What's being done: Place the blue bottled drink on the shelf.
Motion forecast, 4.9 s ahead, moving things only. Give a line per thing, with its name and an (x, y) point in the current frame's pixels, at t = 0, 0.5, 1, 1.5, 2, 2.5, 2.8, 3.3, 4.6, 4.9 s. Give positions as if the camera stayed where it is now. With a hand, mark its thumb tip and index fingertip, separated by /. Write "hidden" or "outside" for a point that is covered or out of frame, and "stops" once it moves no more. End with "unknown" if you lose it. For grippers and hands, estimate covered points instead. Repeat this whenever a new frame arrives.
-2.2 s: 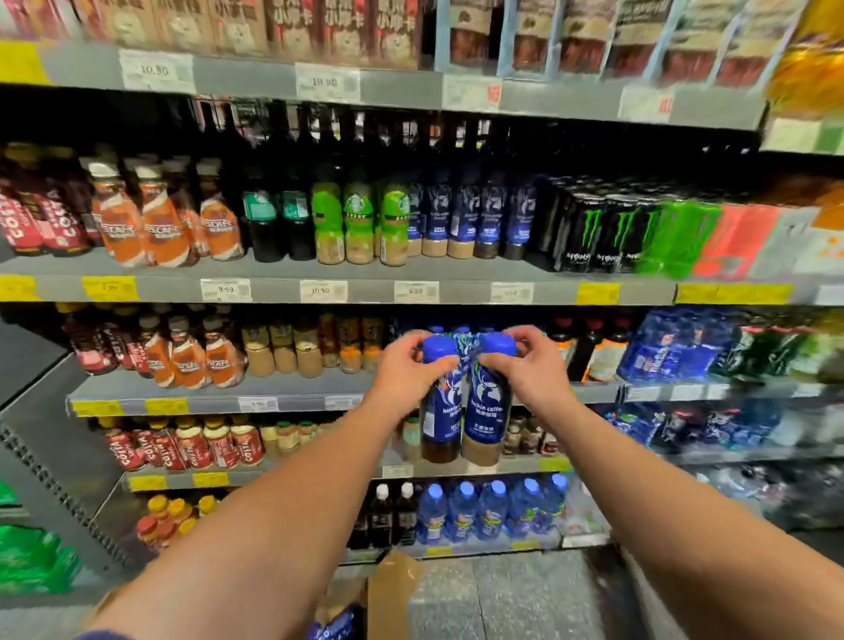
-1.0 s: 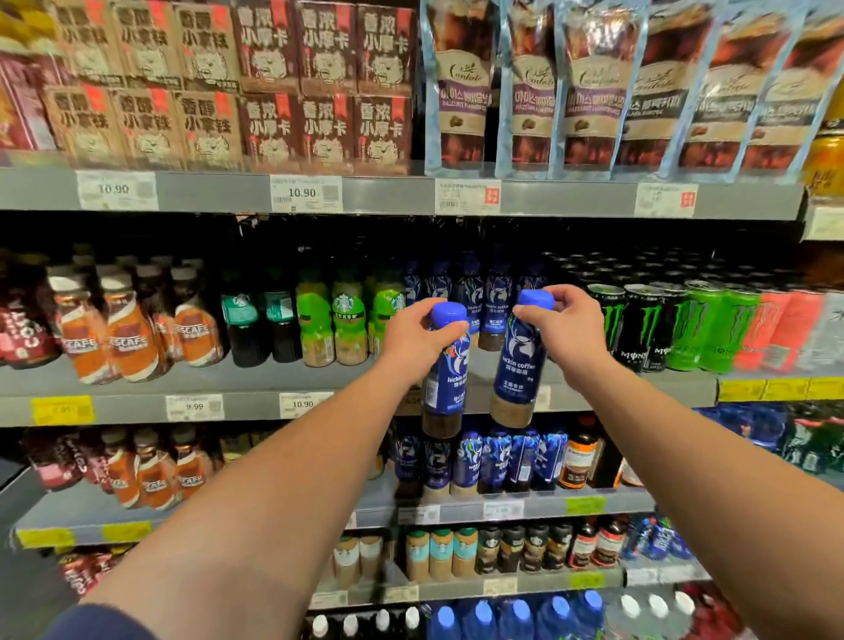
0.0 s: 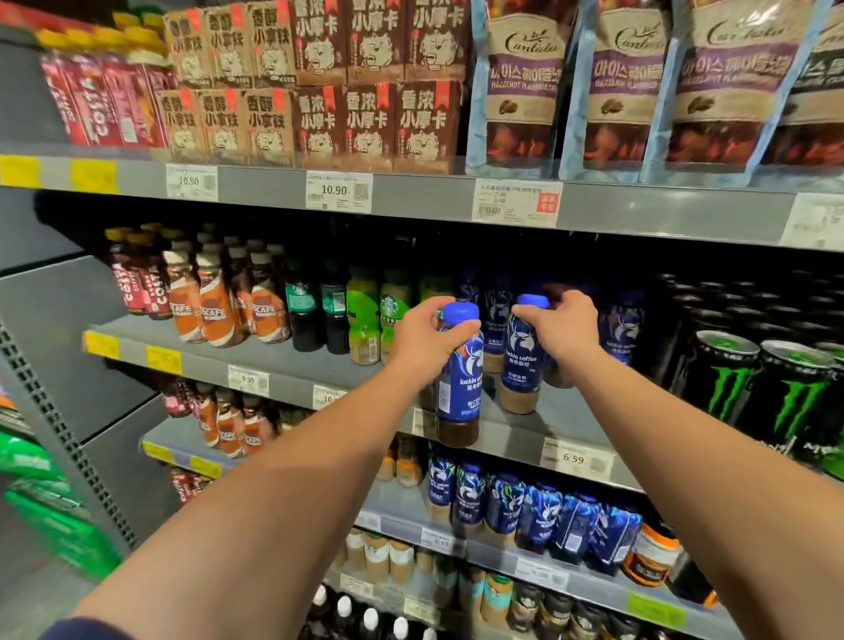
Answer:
blue bottle of dark coffee: (459, 375) (486, 373) (532, 380) (587, 362) (606, 366) (616, 364) (622, 365) (623, 365) (567, 426) (567, 426)
blue bottle of milk coffee: (524, 355) (526, 355) (526, 355) (526, 355) (527, 354) (527, 352) (528, 352) (527, 352) (450, 445) (450, 445)
left hand: (476, 323)/(459, 304) (500, 316)/(483, 312) (548, 320)/(534, 312) (489, 301)/(502, 323) (510, 319)/(524, 336) (538, 385)/(518, 351) (534, 382)/(515, 350) (530, 381)/(513, 360) (341, 636)/(333, 621) outside
right hand: (510, 305)/(531, 305) (540, 343)/(557, 340) (522, 400)/(533, 381) (566, 373)/(587, 363) (583, 372)/(603, 365) (586, 398)/(617, 379) (592, 398)/(624, 380) (598, 397)/(632, 388) (385, 635)/(402, 631) outside

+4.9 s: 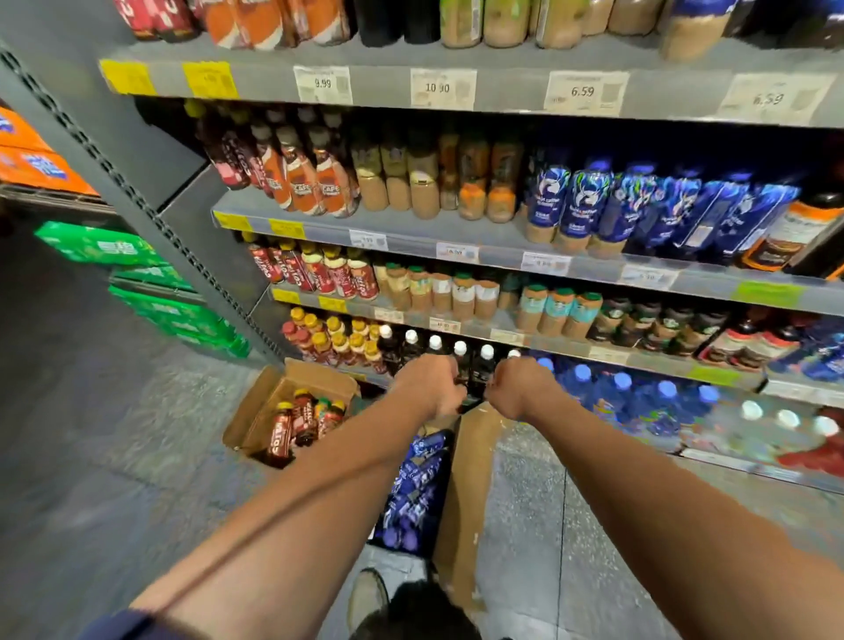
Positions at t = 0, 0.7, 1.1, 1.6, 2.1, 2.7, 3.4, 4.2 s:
blue bottle of milk coffee: hidden hidden hidden (415, 546) (416, 529) (396, 436) (394, 326) (512, 59)
blue bottle of milk coffee: hidden hidden hidden hidden (425, 508) (426, 420) (470, 324) (604, 43)
left hand: (462, 383)/(451, 377) (404, 461)/(404, 455) (412, 528)/(408, 517) (414, 552)/(414, 530) (413, 535)/(412, 515) (402, 443)/(391, 426) (404, 245)/(395, 252) outside
right hand: (489, 386)/(500, 392) (439, 474)/(441, 473) (427, 533)/(428, 526) (429, 543)/(427, 532) (426, 522)/(432, 504) (418, 432)/(433, 408) (461, 256)/(484, 231) outside

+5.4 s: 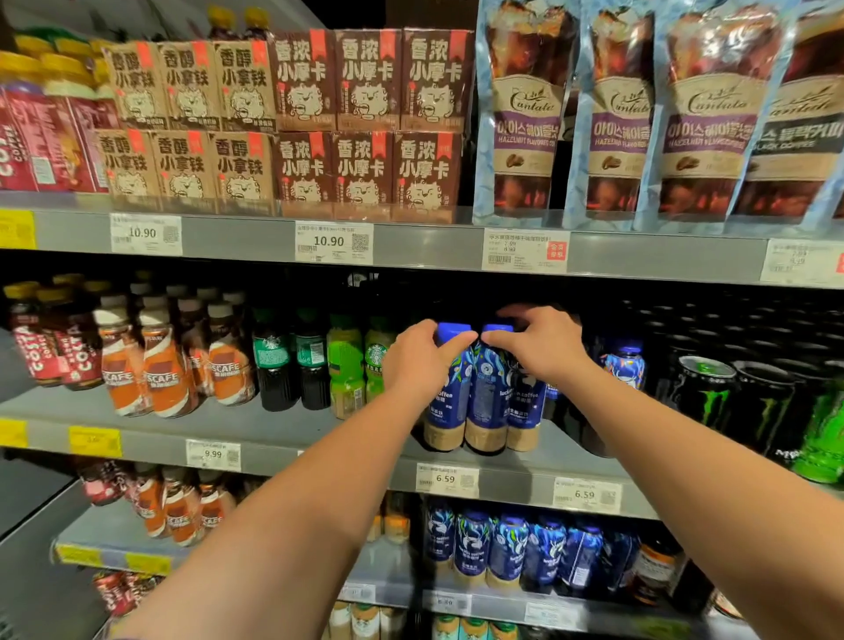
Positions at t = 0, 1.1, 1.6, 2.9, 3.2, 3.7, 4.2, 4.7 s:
blue bottle of milk coffee: (526, 400) (526, 400) (526, 400) (537, 390) stops
blue bottle of milk coffee: (448, 388) (450, 391) (458, 387) (461, 410) (464, 413) (465, 412) (460, 376) (461, 378)
left hand: (472, 328)/(443, 346) (465, 349)/(451, 324) (474, 341)/(458, 320) (507, 367)/(493, 317) (506, 365)/(493, 317) (495, 372)/(485, 319) (473, 397)/(437, 350) (471, 413)/(444, 393)
right hand: (483, 326)/(496, 310) (476, 338)/(501, 336) (492, 333)/(510, 323) (539, 338)/(541, 328) (526, 358)/(541, 345) (521, 386)/(543, 366) (525, 404)/(550, 381) (522, 413)/(548, 394)

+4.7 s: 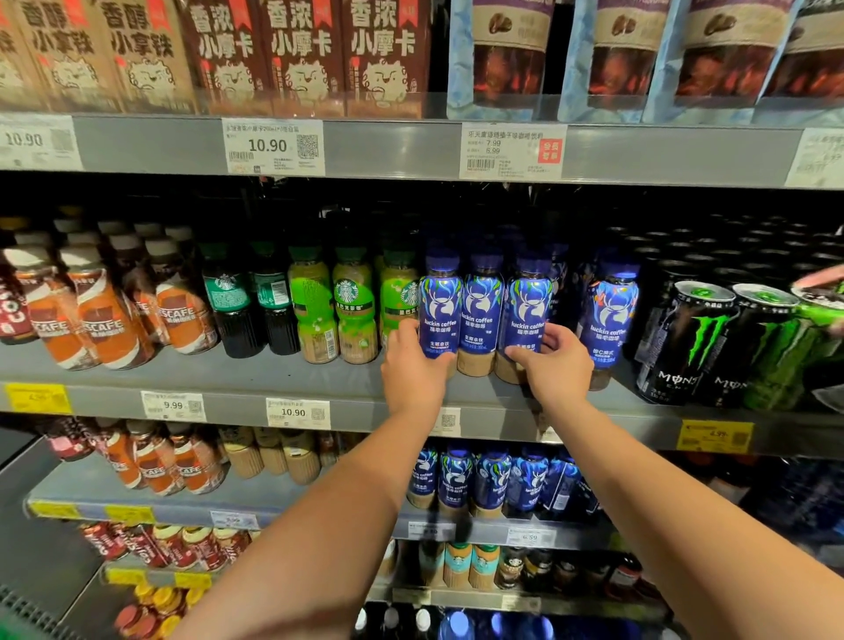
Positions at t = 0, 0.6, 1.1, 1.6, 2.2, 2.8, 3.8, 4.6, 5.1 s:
left hand: (452, 351)/(423, 331) (429, 366)/(415, 354) (349, 481)/(342, 458) outside outside outside outside outside outside
right hand: (507, 349)/(534, 328) (505, 365)/(519, 364) (407, 496)/(429, 484) outside outside outside outside outside outside

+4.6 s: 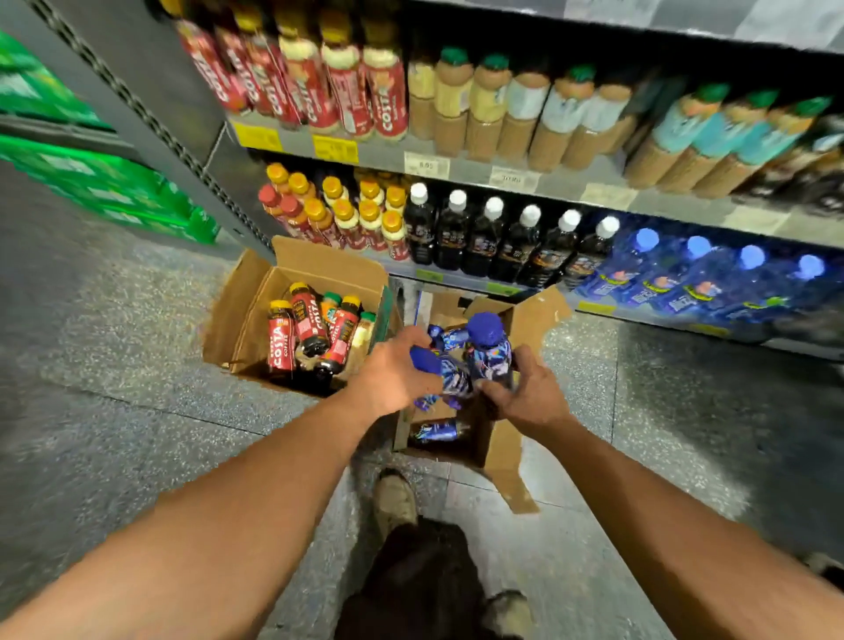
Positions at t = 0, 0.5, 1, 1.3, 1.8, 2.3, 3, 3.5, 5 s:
blue bottle of dark coffee: (489, 356) (654, 370) hidden hidden hidden hidden hidden hidden hidden
blue bottle of dark coffee: (444, 372) (515, 355) hidden hidden hidden hidden hidden hidden hidden
left hand: (444, 385)/(435, 349) (577, 252)/(551, 250) unknown
right hand: (481, 380)/(502, 367) (595, 342)/(625, 342) unknown

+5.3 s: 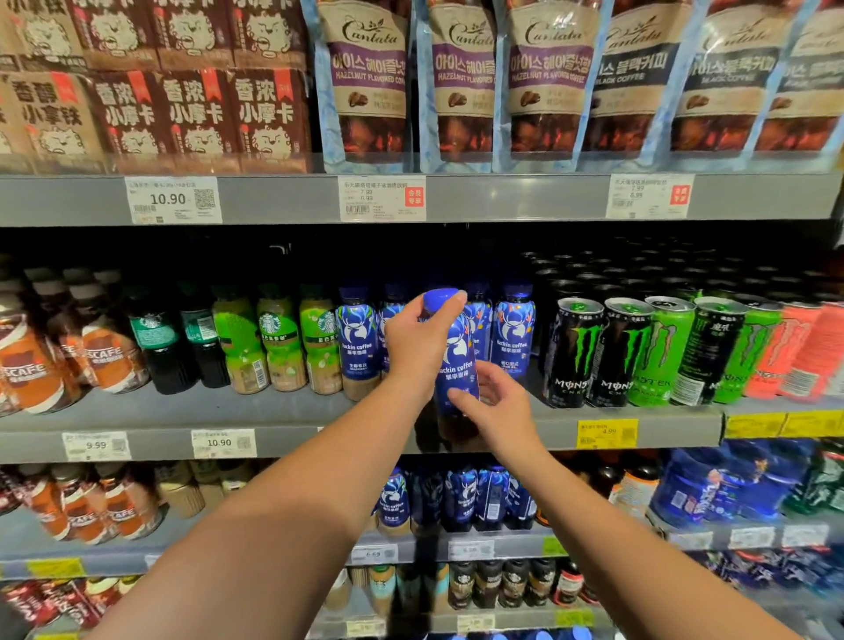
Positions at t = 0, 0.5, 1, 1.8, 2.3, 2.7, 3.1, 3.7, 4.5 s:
blue bottle of dark coffee: (454, 366) (501, 338) (521, 347) (531, 344) (538, 335) (538, 335) (538, 335) hidden hidden
left hand: (462, 295)/(458, 303) (432, 319)/(445, 334) (436, 357)/(419, 390) (401, 410)/(394, 401) (223, 587)/(219, 589) outside outside outside outside
right hand: (447, 393)/(458, 369) (487, 362)/(500, 345) (502, 377)/(521, 359) (487, 408)/(501, 396) (310, 605)/(337, 587) outside outside outside outside

